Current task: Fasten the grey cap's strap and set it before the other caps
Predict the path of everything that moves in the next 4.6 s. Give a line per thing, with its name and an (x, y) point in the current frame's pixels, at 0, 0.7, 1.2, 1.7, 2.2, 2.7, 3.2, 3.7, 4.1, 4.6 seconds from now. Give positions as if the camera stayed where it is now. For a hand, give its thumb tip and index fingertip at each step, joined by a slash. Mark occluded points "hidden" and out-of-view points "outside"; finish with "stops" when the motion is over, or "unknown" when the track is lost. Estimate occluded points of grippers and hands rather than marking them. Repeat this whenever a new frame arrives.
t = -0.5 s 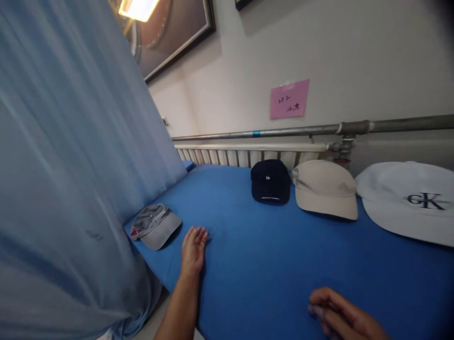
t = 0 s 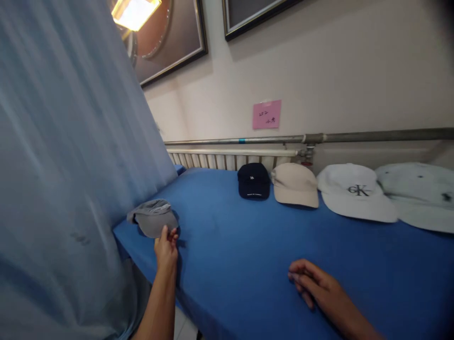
grey baseball cap with white lettering: (153, 217) (253, 275) (249, 271) (251, 312) (254, 333) outside outside outside outside outside
left hand: (170, 225)/(172, 225) (207, 252)/(209, 243) outside outside outside outside outside outside outside outside
right hand: (290, 271)/(290, 273) (325, 295)/(319, 286) (339, 304)/(326, 280) outside outside outside outside outside outside outside

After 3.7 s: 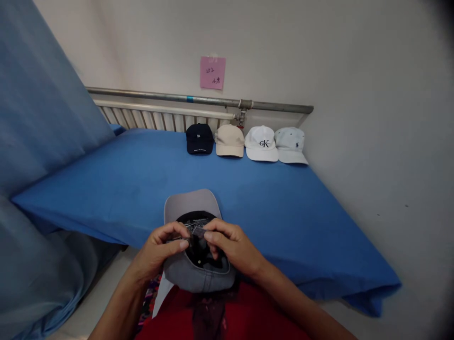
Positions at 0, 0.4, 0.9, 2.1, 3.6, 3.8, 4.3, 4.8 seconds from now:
left hand: (188, 242)/(185, 240) (187, 238)/(187, 237) (189, 239)/(189, 236) (198, 237)/(190, 235) (200, 252)/(197, 246) (203, 253)/(199, 248) (204, 257)/(203, 248) (208, 255)/(210, 250)
right hand: (204, 234)/(201, 237) (201, 235)/(200, 237) (200, 242)/(201, 244) (199, 244)/(192, 247) (204, 250)/(208, 248) (206, 250)/(207, 249) (208, 247)/(209, 247) (209, 244)/(212, 247)

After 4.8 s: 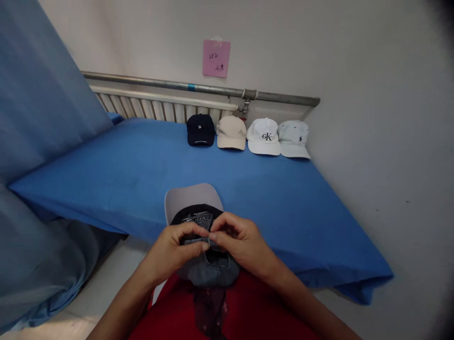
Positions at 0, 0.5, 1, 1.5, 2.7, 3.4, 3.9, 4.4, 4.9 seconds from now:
left hand: (209, 245)/(211, 239) (207, 238)/(207, 232) (204, 233)/(205, 231) (205, 233)/(203, 225) (207, 236)/(204, 232) (206, 242)/(206, 231) (208, 244)/(209, 234) (206, 237)/(205, 229) (206, 235)/(202, 232)
right hand: (210, 234)/(213, 236) (212, 243)/(204, 230) (210, 239)/(206, 231) (210, 236)/(212, 229) (213, 239)/(208, 238) (215, 232)/(213, 235) (214, 233)/(213, 237) (213, 239)/(208, 232) (213, 240)/(210, 235)

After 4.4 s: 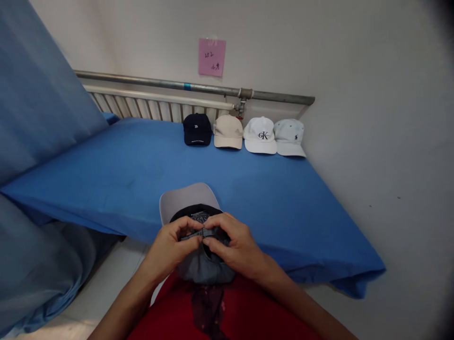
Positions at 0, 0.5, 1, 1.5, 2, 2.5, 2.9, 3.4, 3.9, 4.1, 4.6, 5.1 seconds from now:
grey baseball cap with white lettering: (196, 234) (197, 235) (196, 235) (197, 234) (195, 235) (197, 234) (197, 233) (199, 234) (201, 236) (202, 235) (245, 259) (181, 162)
left hand: (203, 237)/(203, 229) (203, 235)/(199, 231) (202, 235)/(199, 236) (194, 234)/(191, 236) (202, 244)/(197, 245) (197, 247)/(202, 237) (198, 241)/(202, 235) (203, 248)/(203, 243) (158, 225)/(171, 210) (154, 225)/(174, 213) (186, 245)/(195, 246) (172, 172)/(168, 169)
right hand: (210, 238)/(205, 231) (210, 239)/(207, 235) (208, 243)/(206, 238) (210, 242)/(211, 238) (207, 249)/(203, 244) (217, 241)/(205, 236) (221, 234)/(213, 235) (223, 238)/(214, 240) (234, 240)/(225, 243) (239, 238)/(232, 240) (289, 218)/(292, 211) (275, 196)/(271, 197)

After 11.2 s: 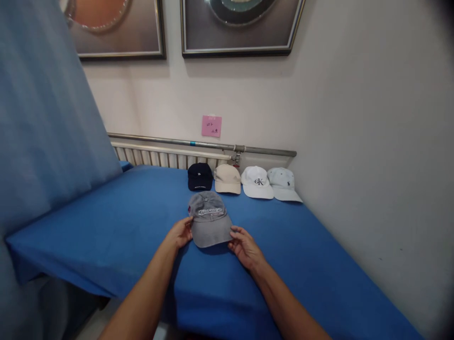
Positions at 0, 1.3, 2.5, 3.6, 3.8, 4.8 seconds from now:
grey baseball cap with white lettering: (210, 219) (208, 229) stops
left hand: (196, 216)/(197, 217) (190, 249)/(188, 241) (190, 253)/(192, 252) (200, 242)/(205, 239) (198, 243)/(205, 236) (195, 239)/(204, 238)
right hand: (229, 231)/(234, 227) (232, 262)/(234, 263) (233, 269)/(235, 268) stops

